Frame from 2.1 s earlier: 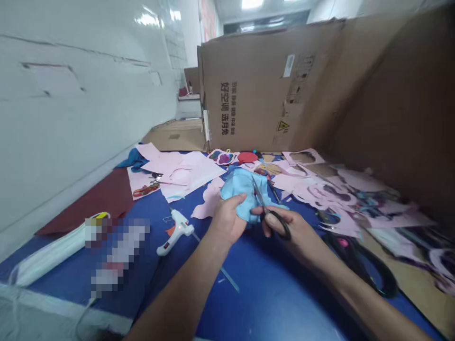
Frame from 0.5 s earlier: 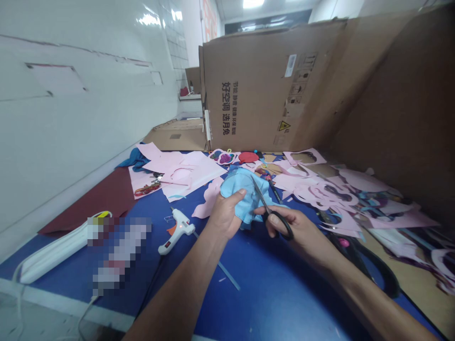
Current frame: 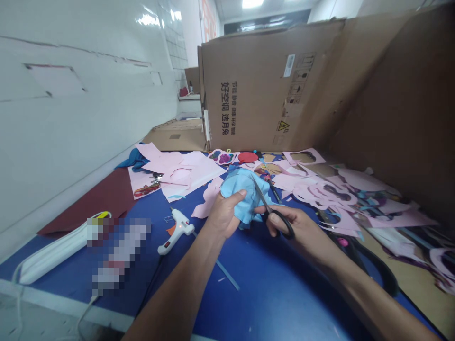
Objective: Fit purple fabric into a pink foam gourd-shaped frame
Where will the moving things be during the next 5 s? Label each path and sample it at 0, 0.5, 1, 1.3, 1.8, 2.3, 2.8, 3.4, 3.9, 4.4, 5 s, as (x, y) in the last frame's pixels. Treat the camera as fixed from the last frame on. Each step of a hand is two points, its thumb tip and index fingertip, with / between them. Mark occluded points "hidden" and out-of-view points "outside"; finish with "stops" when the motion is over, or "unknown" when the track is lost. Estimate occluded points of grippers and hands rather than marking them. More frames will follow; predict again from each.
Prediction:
black-handled scissors: (269, 210) (268, 210) (267, 212) (267, 211) (268, 211) (264, 214) (264, 214) (267, 213) (267, 212) (268, 212) (261, 215)
right hand: (264, 214)/(253, 213) (264, 214)/(252, 213) (264, 215)/(251, 216) (266, 216)/(252, 214) (265, 215)/(253, 215) (259, 219)/(251, 220) (263, 220)/(250, 219) (266, 217)/(253, 218) (268, 217)/(253, 219) (267, 216)/(252, 217) (256, 223)/(249, 224)

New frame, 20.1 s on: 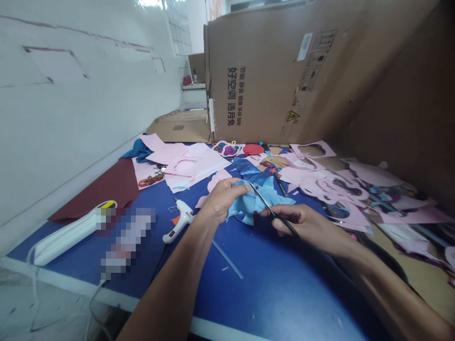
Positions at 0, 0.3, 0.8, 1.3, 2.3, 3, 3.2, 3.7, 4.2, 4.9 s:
light blue fabric piece: (247, 202) (247, 202) (247, 203) (247, 203) (247, 203) (248, 203) (248, 203) (245, 197) (242, 189) (246, 191)
left hand: (255, 189)/(250, 187) (255, 190)/(252, 189) (255, 191)/(251, 190) (254, 191)/(249, 190) (252, 189)/(250, 191) (251, 191)/(251, 194) (251, 191)/(251, 194) (246, 180)/(244, 182) (235, 170)/(238, 170) (240, 169)/(248, 170)
right hand: (268, 221)/(259, 220) (267, 221)/(258, 221) (268, 222)/(257, 221) (269, 222)/(258, 221) (267, 222)/(259, 221) (268, 223)/(260, 221) (268, 223)/(259, 222) (267, 215)/(268, 207) (279, 228)/(277, 228) (272, 203)/(275, 192)

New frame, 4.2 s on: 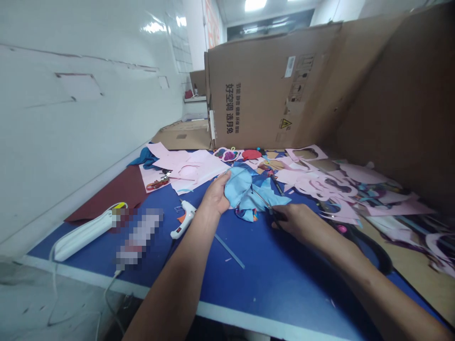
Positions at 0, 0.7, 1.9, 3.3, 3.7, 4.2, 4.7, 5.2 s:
light blue fabric piece: (242, 189) (245, 190) (262, 185) (255, 191) (255, 189) (257, 192) (255, 192) (252, 191)
left hand: (235, 171)/(237, 171) (238, 170)/(246, 170) (254, 186)/(246, 182) (251, 179)/(241, 177) (249, 174)/(244, 176) (254, 190)/(247, 178) (249, 177)/(243, 183) (244, 171)/(241, 181)
right hand: (277, 224)/(275, 224) (269, 201)/(272, 192) (274, 180)/(280, 183) (264, 187)/(266, 186) (265, 187)/(270, 186) (265, 187)/(271, 186) (263, 189)/(269, 188) (261, 192)/(267, 192)

